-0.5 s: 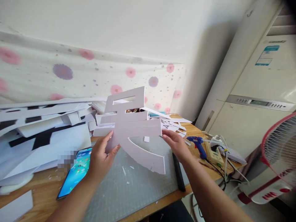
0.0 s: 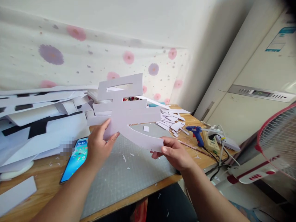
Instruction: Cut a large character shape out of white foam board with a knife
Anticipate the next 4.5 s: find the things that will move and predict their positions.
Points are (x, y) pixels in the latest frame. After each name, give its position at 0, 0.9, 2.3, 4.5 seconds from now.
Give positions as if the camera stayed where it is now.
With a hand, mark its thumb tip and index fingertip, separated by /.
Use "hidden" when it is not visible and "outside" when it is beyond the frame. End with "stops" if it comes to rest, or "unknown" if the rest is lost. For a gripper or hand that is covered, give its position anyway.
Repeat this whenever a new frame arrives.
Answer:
white foam board character cutout: (121, 115) (129, 120) (132, 127) hidden
narrow white foam strip: hidden (152, 123) (151, 134) (129, 138)
left hand: (117, 132)/(110, 119) (122, 135)/(120, 123) (131, 141)/(120, 123) unknown
right hand: (163, 148)/(155, 148) (176, 129)/(167, 127) (168, 139)/(161, 136) (134, 144)/(127, 142)

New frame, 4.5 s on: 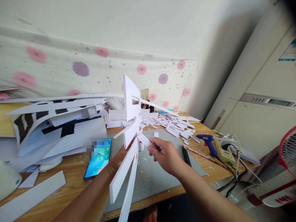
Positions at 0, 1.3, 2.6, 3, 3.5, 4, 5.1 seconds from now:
white foam board character cutout: hidden (139, 129) (144, 131) (147, 131) (146, 132) (147, 135) (147, 137)
black utility knife: (186, 157) (186, 157) (190, 163) (181, 157) (188, 155) (178, 153) (178, 161)
narrow white foam strip: (145, 141) (166, 162) hidden hidden hidden hidden hidden
right hand: (150, 147)/(144, 145) (152, 151)/(146, 153) (184, 157)/(182, 145) (174, 159)/(171, 156) (187, 161)/(183, 157) (175, 161)/(173, 159) (173, 169)/(174, 167)

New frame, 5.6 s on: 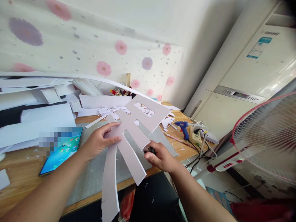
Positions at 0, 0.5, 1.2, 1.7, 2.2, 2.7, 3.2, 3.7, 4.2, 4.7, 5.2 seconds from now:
white foam board character cutout: (124, 126) (122, 125) (119, 126) (116, 121) (117, 120) (115, 117) (116, 117) (113, 117) (116, 119) (116, 120) (118, 122)
black utility knife: (152, 150) (149, 146) (152, 153) (148, 149) (146, 150) (146, 149) (146, 151) (158, 127) (156, 131) (155, 132) (133, 135)
left hand: (121, 135)/(119, 124) (120, 134)/(118, 122) (117, 131)/(115, 122) (115, 127)/(110, 118) (114, 128)/(110, 118) (112, 127)/(107, 117) (113, 128)/(107, 116) (111, 125)/(105, 116) (112, 127)/(108, 117) (114, 128)/(109, 118) (116, 129)/(114, 121)
right hand: (146, 157)/(146, 156) (141, 151)/(145, 152) (144, 160)/(146, 157) (139, 139)/(140, 143) (135, 144)/(140, 144) (140, 139)/(141, 140) (142, 141)/(144, 142) (145, 120)/(150, 125) (145, 124)/(147, 126) (146, 124)/(149, 125) (131, 137)/(130, 138)

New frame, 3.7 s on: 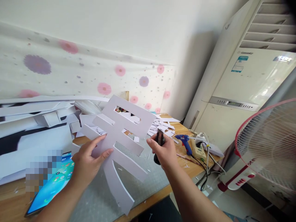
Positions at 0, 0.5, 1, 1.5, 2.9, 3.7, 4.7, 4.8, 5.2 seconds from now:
white foam board character cutout: (113, 137) (116, 139) (116, 140) (118, 143) (121, 150) (121, 149) (120, 145) (120, 144) (120, 142)
black utility knife: (159, 147) (156, 150) (156, 151) (134, 156) (125, 159) (125, 159) (132, 154) (133, 153) (135, 149)
left hand: (111, 147)/(105, 136) (112, 148)/(108, 137) (114, 149)/(109, 138) (116, 152)/(114, 141) (117, 160)/(122, 146) (116, 159)/(120, 145) (117, 155)/(118, 142) stops
right hand: (145, 140)/(150, 144) (146, 144)/(148, 146) (146, 144)/(149, 144) (131, 159)/(130, 159) (120, 166)/(128, 167) (120, 167)/(125, 174) (128, 157)/(125, 156) unknown

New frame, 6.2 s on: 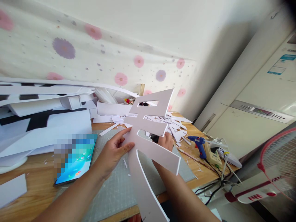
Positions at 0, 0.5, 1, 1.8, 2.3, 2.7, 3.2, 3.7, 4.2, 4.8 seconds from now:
black utility knife: (155, 138) (159, 134) (158, 151) (157, 154) (149, 153) (148, 151) (148, 149) (149, 149) (152, 147) (151, 147)
left hand: (135, 141)/(130, 128) (139, 145)/(133, 131) (134, 140)/(126, 126) (137, 148)/(128, 125) (140, 152)/(133, 127) (141, 152)/(133, 128) (140, 150)/(131, 127) (143, 153)/(135, 130) (139, 146)/(129, 127) (139, 150)/(132, 129)
right hand: (155, 139)/(154, 133) (146, 137)/(146, 139) (153, 142)/(155, 145) (148, 153)/(147, 154) (144, 151)/(141, 152) (144, 146)/(142, 146) (142, 148)/(138, 141) (144, 148)/(140, 142) (143, 148)/(139, 145) (143, 147)/(138, 139)

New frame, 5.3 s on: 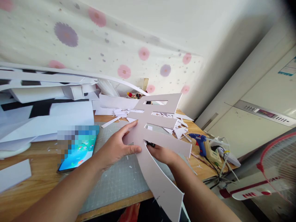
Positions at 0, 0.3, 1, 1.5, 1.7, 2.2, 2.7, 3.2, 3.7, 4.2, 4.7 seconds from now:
white foam board character cutout: (140, 126) (136, 123) (137, 123) (140, 127) (141, 128) (141, 129) (131, 120) (127, 115) (141, 136) (137, 154) (139, 158)
black utility knife: (151, 144) (153, 147) (152, 142) (151, 145) (152, 145) (150, 145) (166, 153) (173, 156) (199, 159) (190, 147) (193, 160)
left hand: (142, 145)/(137, 122) (140, 142)/(132, 119) (140, 141)/(133, 120) (142, 146)/(137, 123) (143, 146)/(138, 123) (143, 147)/(139, 124) (136, 136)/(125, 115) (131, 129)/(120, 111) (129, 166)/(139, 149) (135, 184)/(138, 169) (166, 204)/(168, 177)
right hand: (143, 144)/(138, 143) (144, 147)/(144, 150) (145, 141)/(140, 137) (145, 142)/(144, 142) (146, 143)/(145, 143) (145, 144)/(143, 144) (157, 152)/(157, 155) (165, 155)/(163, 152) (193, 146)/(189, 144) (185, 150)/(181, 146) (201, 159)/(190, 147)

